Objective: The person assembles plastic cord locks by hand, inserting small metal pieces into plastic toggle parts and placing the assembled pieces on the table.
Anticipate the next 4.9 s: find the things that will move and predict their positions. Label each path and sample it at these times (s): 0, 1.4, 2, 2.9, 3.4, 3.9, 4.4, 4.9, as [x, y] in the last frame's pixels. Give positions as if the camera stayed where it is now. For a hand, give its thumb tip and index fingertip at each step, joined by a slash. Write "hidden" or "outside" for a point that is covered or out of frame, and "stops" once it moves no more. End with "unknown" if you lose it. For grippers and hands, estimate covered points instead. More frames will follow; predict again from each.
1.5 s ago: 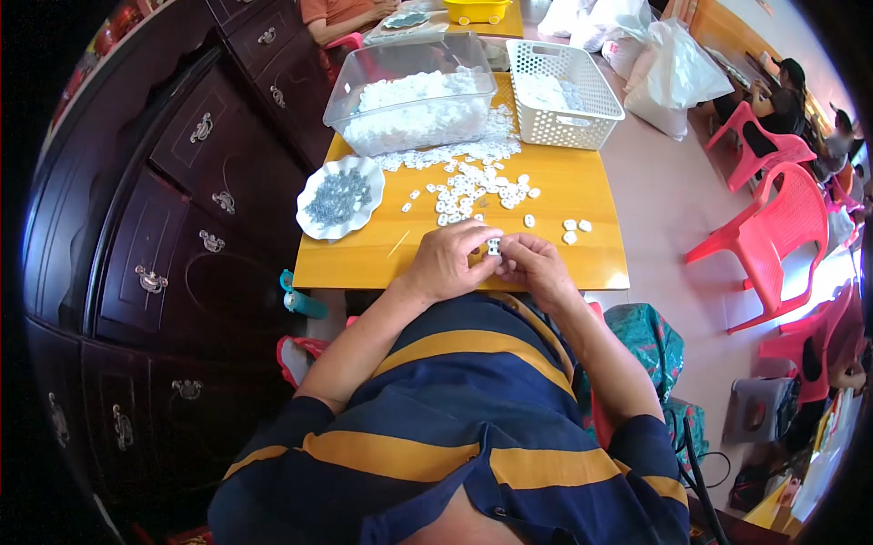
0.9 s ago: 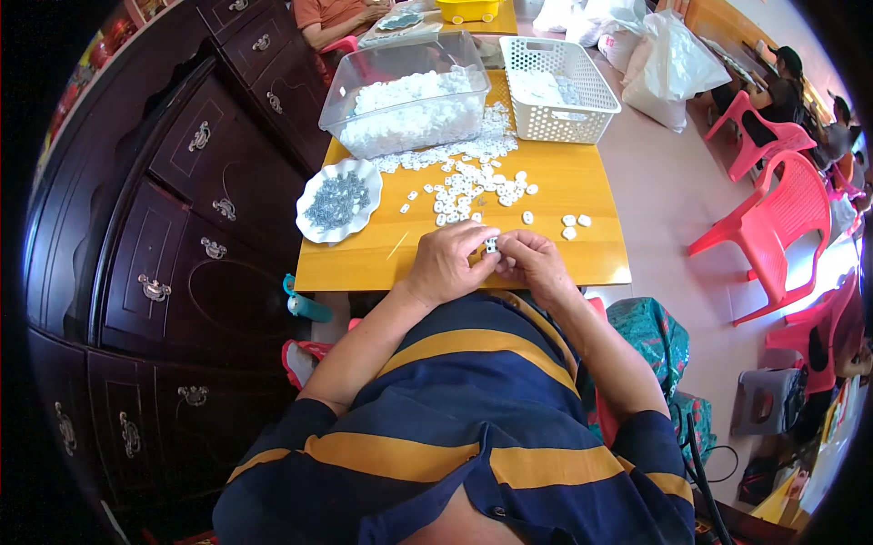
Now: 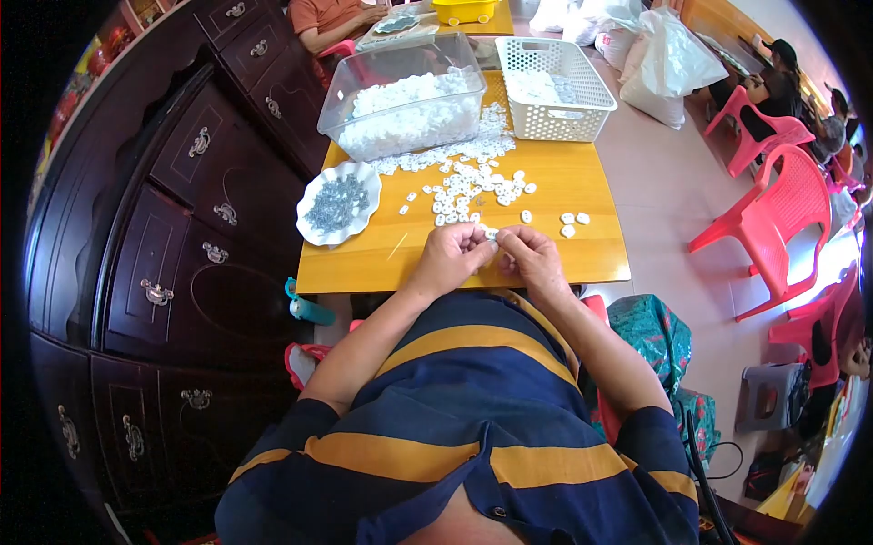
white plastic cord lock: [491, 236] [492, 238] [491, 241] [490, 245] [497, 238] [563, 242] stops
left hand: [494, 246]/[486, 250] [493, 246]/[484, 251] [496, 254]/[494, 224] [493, 254]/[493, 237] [491, 253]/[490, 232] [477, 208]/[471, 211] stops
right hand: [502, 234]/[496, 239] [502, 235]/[496, 244] [502, 235]/[497, 249] [500, 242]/[501, 254] [507, 234]/[507, 246] [567, 237]/[573, 238] [575, 231]/[584, 234] [558, 222]/[563, 225]

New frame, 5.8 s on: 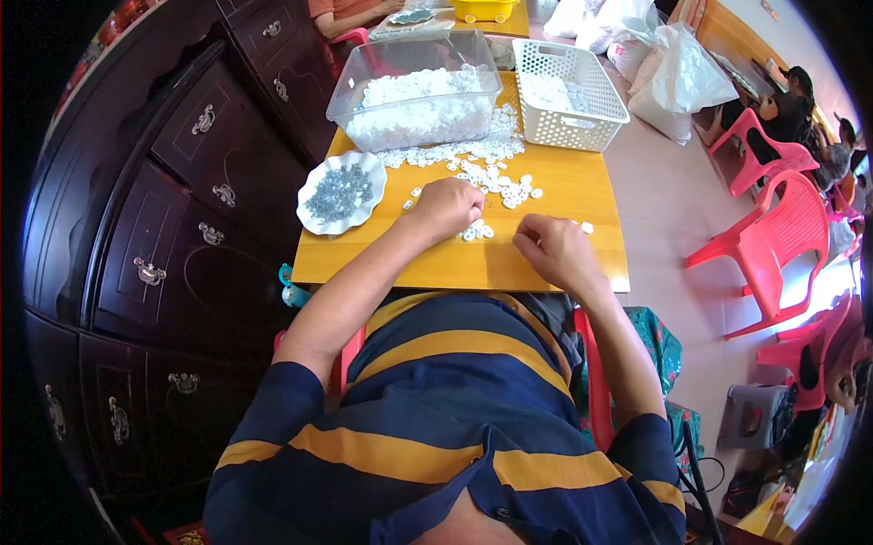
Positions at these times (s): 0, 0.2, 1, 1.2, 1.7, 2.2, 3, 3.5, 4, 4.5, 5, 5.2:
white plastic toggle insert: hidden hidden hidden [483, 225] [498, 239] [486, 244] [488, 240] [486, 243] [485, 245] [490, 245] [509, 235] [510, 234]
left hand: [477, 212]/[474, 212] [477, 209]/[472, 209] [440, 204]/[443, 202] [445, 214]/[449, 213] [477, 231]/[477, 232] [482, 242]/[483, 240] [478, 235]/[479, 228] [479, 235]/[481, 229] [479, 238]/[481, 232] [482, 239]/[485, 230] [483, 228]/[484, 218] [487, 229]/[486, 225]
right hand: [520, 238]/[525, 238] [491, 233]/[498, 231] [484, 230]/[491, 227] [487, 228]/[496, 226] [501, 237]/[498, 233] [491, 247]/[486, 240] [495, 241]/[492, 243] [492, 243]/[490, 243] [489, 247]/[493, 244] [494, 247]/[496, 244] [513, 236]/[515, 234] [515, 234]/[516, 234]

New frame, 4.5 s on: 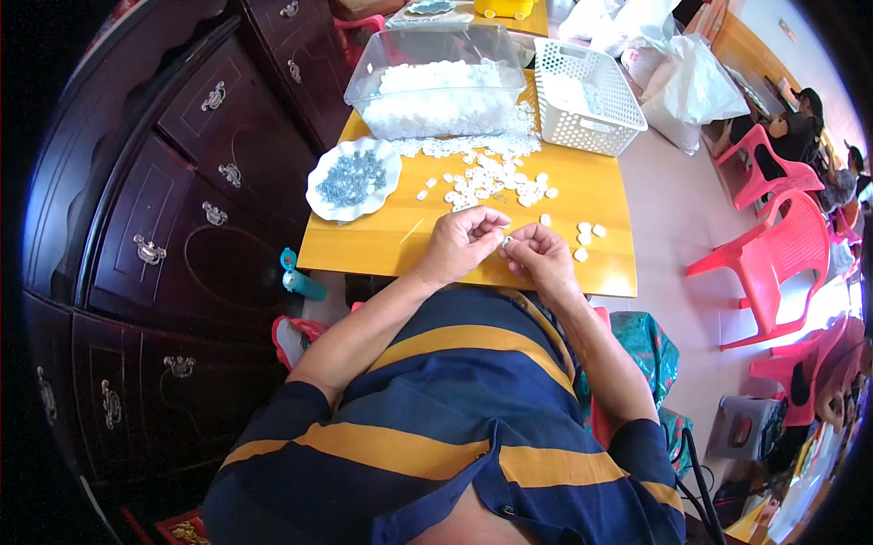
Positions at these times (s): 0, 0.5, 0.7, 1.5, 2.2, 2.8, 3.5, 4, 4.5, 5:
white plastic toggle insert: [506, 241] [525, 232] [526, 231] [527, 230] [517, 236] [516, 238] [516, 240] [509, 241] [513, 231] [511, 239]
white plastic toggle shell: [505, 223] [505, 223] [506, 223] [504, 228] [503, 232] [502, 234] [501, 236] [503, 241] [510, 234] [511, 239]
right hand: [510, 243]/[512, 241] [530, 234]/[532, 232] [532, 232]/[533, 232] [533, 232]/[534, 229] [519, 240]/[520, 238] [517, 241]/[519, 240] [518, 242]/[518, 241] [510, 244]/[510, 245] [521, 232]/[515, 234] [526, 231]/[516, 238]

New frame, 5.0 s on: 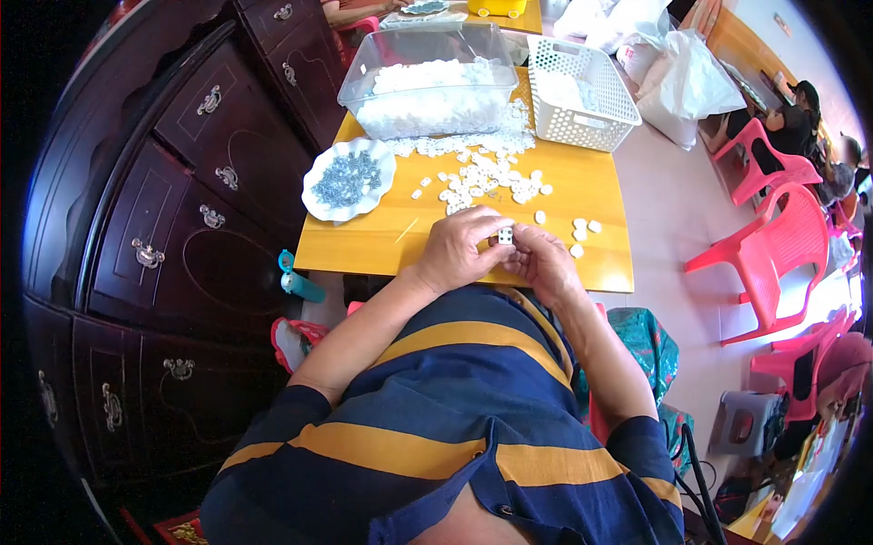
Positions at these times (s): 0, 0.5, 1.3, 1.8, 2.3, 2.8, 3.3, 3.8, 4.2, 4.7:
white plastic toggle insert: [505, 236] [504, 237] [574, 237] [608, 237] [602, 240] [596, 242] stops
white plastic toggle shell: [505, 236] [504, 237] [574, 237] [608, 237] [602, 240] [596, 242] stops
left hand: [509, 246]/[509, 225] [508, 244]/[510, 226] [493, 211]/[491, 210] [503, 193]/[496, 195] [491, 184]/[485, 186] [436, 196]/[437, 194] [431, 196]/[432, 196] [439, 199]/[439, 200] [460, 212]/[459, 212] [478, 221]/[478, 222]
right hand: [520, 228]/[510, 235] [519, 229]/[507, 240] [577, 217]/[582, 225] [611, 239]/[618, 244] [595, 247]/[607, 252] [533, 214]/[541, 215] [458, 224]/[462, 220] [461, 221]/[468, 218] [506, 214]/[506, 213] [510, 213]/[505, 215]

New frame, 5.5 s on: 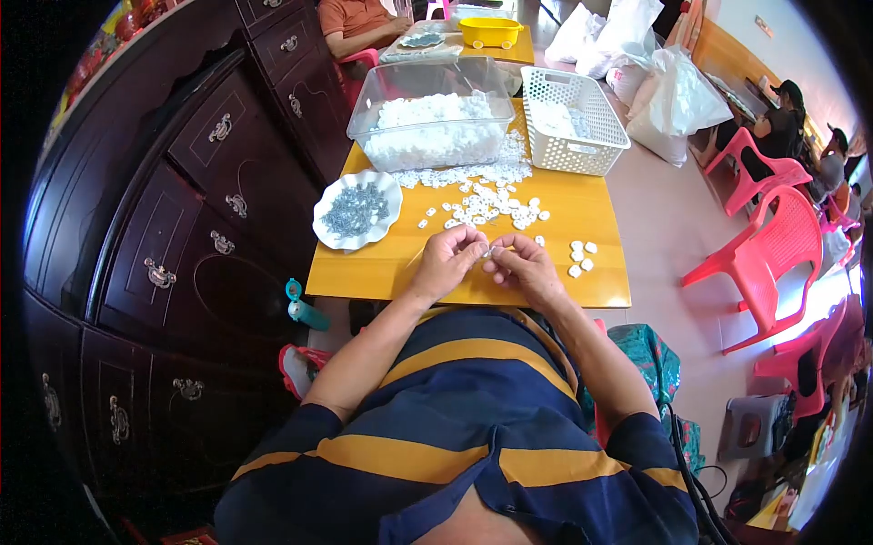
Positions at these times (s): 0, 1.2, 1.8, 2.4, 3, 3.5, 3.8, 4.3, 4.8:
white plastic toggle insert: [488, 253] [492, 253] [492, 252] [490, 251] [516, 234] [519, 232] [517, 231] [512, 234] [507, 237]
left hand: [484, 245]/[485, 246] [484, 250]/[482, 247] [483, 249]/[480, 247] [482, 251]/[478, 250] [476, 245]/[477, 236] [487, 257]/[484, 252] [484, 261]/[477, 251] [497, 258]/[493, 252] [517, 285]/[517, 281]
right hand: [497, 249]/[493, 251] [497, 249]/[495, 249] [498, 252]/[496, 249] [496, 253]/[494, 251] [517, 235]/[517, 231] [522, 233]/[523, 229] [520, 233]/[522, 229] [517, 236]/[518, 231] [511, 239]/[510, 234]

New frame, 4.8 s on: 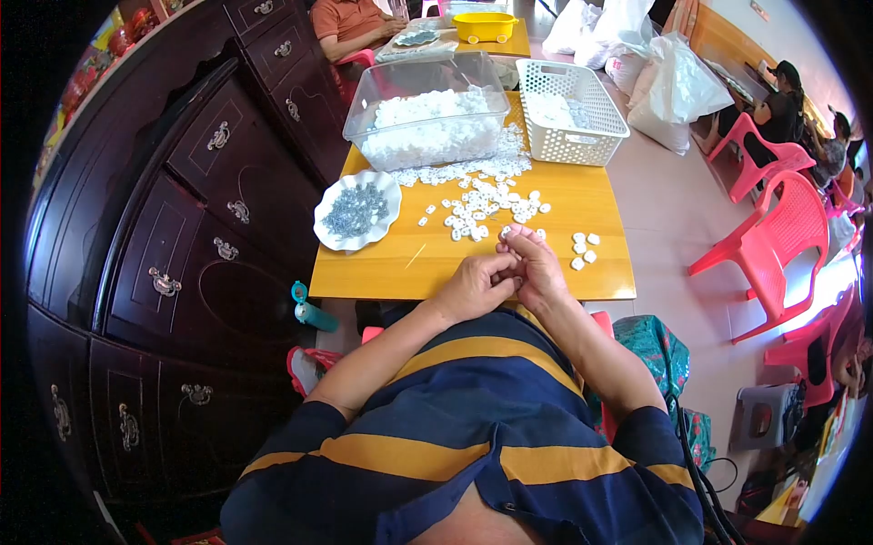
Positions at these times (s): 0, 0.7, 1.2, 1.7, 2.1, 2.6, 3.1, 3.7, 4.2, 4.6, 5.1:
white plastic toggle insert: [506, 232] [496, 240] [499, 238] [502, 236] [500, 238] [498, 240] [498, 242] [497, 244] [494, 245] stops
white plastic toggle shell: [490, 245] [480, 236] [476, 237] [473, 233] [481, 239] stops
left hand: [517, 280]/[518, 276] [479, 243]/[482, 229] [476, 243]/[478, 233] [473, 233]/[476, 232] [479, 241]/[484, 234] stops
right hand: [510, 234]/[510, 228] [500, 242]/[498, 236] [503, 241]/[503, 234] [505, 239]/[505, 233] [503, 240]/[502, 234] [501, 241]/[500, 236] [501, 243]/[500, 239] stops

